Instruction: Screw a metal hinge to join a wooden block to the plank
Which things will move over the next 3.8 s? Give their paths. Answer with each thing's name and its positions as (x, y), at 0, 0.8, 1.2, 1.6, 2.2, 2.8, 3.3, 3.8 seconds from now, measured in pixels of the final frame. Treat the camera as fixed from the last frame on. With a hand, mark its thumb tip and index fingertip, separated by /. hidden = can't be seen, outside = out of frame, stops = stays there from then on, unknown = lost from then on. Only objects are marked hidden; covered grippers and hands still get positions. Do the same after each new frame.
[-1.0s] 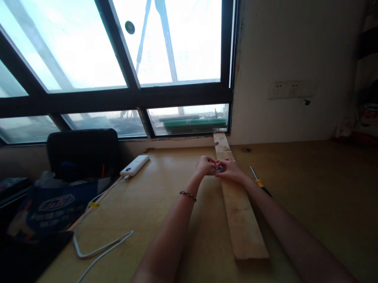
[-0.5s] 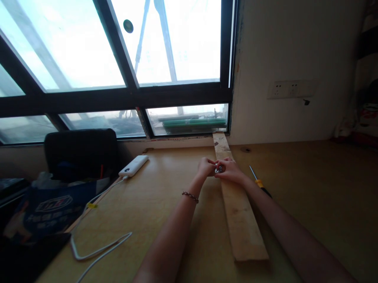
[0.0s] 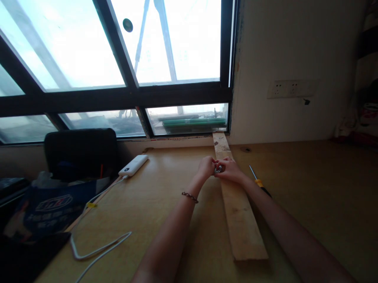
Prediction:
small metal screw: hidden hidden hidden (215, 164) (184, 167) (167, 176) stops
left hand: (216, 163)/(216, 164) (216, 164)/(216, 163) (217, 164)/(216, 162) (216, 164)/(216, 163) (184, 168)/(184, 169) (166, 176)/(161, 172) (162, 173)/(163, 170) (165, 176)/(162, 174)

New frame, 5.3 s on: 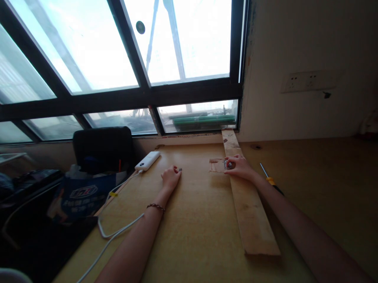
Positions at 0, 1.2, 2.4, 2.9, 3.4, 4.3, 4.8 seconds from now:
small wooden block: (217, 166) (185, 160) (176, 169) (173, 169) stops
left hand: (180, 171)/(178, 169) (178, 162)/(178, 161) (176, 170)/(174, 168) (184, 172)/(178, 170) (183, 171)/(179, 172) (180, 171)/(174, 167) (231, 164)/(232, 164)
right hand: (226, 173)/(227, 168) (227, 169)/(227, 168) (227, 169)/(227, 168) (227, 169)/(227, 167) (227, 169)/(227, 168) (227, 169)/(227, 167) (228, 168)/(226, 156)

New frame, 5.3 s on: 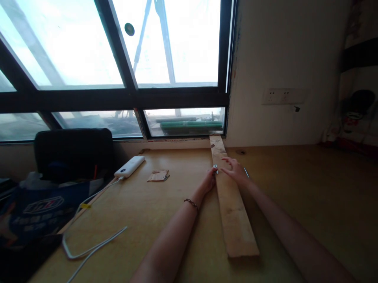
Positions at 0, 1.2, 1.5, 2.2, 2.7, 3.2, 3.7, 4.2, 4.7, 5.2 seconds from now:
yellow and black screwdriver: (247, 174) (236, 138) (228, 143) (226, 144) (221, 146) (224, 145) (228, 147) (227, 148) (226, 148) (223, 149)
right hand: (223, 168)/(222, 159) (236, 131)/(237, 137) (226, 138)/(229, 144) (222, 141)/(227, 145) (217, 146)/(222, 143) (220, 146)/(225, 143) (225, 143)/(231, 143) (224, 144)/(228, 144) (223, 145)/(228, 144) (217, 150)/(222, 145)

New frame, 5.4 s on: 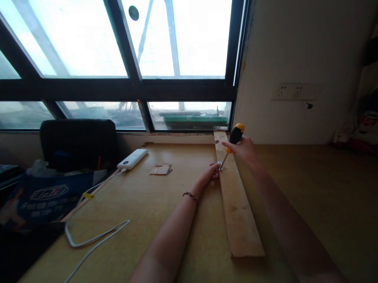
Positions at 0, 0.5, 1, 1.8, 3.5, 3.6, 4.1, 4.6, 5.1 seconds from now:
yellow and black screwdriver: (232, 145) (231, 145) (232, 145) (234, 142) (257, 174) stops
right hand: (224, 143)/(231, 143) (224, 144)/(231, 140) (223, 143)/(231, 142) (228, 146)/(230, 140) (231, 168)/(222, 164) (227, 168)/(218, 165) (228, 168)/(220, 169) stops

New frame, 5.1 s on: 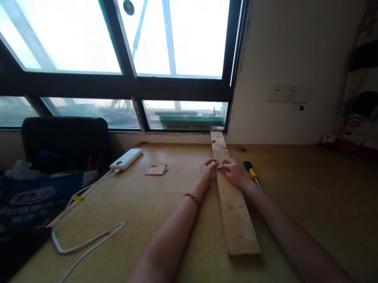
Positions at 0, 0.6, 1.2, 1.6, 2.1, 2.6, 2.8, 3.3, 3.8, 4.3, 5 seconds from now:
small metal screw: hidden hidden hidden hidden (216, 164) (217, 164) (211, 162) (198, 165) (172, 168) (171, 169) hidden
left hand: (218, 164)/(217, 162) (218, 159)/(217, 158) (218, 167)/(218, 166) (220, 169)/(218, 169) (220, 168)/(219, 167) (219, 167)/(220, 165) (211, 163)/(212, 161) (198, 165)/(196, 160) (172, 170)/(171, 165) (170, 169)/(167, 168) (168, 169)/(166, 168)

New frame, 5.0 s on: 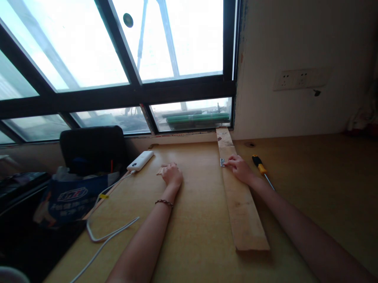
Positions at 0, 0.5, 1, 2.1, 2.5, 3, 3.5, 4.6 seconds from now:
metal hinge: (222, 163) (222, 163) (222, 162) (166, 168) (168, 169) stops
left hand: (176, 168)/(175, 167) (220, 173)/(219, 165) (220, 173)/(221, 163) (166, 171)/(167, 166) (171, 173)/(170, 170) (171, 175)/(170, 171) (172, 174)/(172, 170) (182, 178)/(183, 175)
right hand: (229, 165)/(224, 166) (230, 164)/(224, 166) (230, 164)/(224, 166) (254, 184)/(241, 175) stops

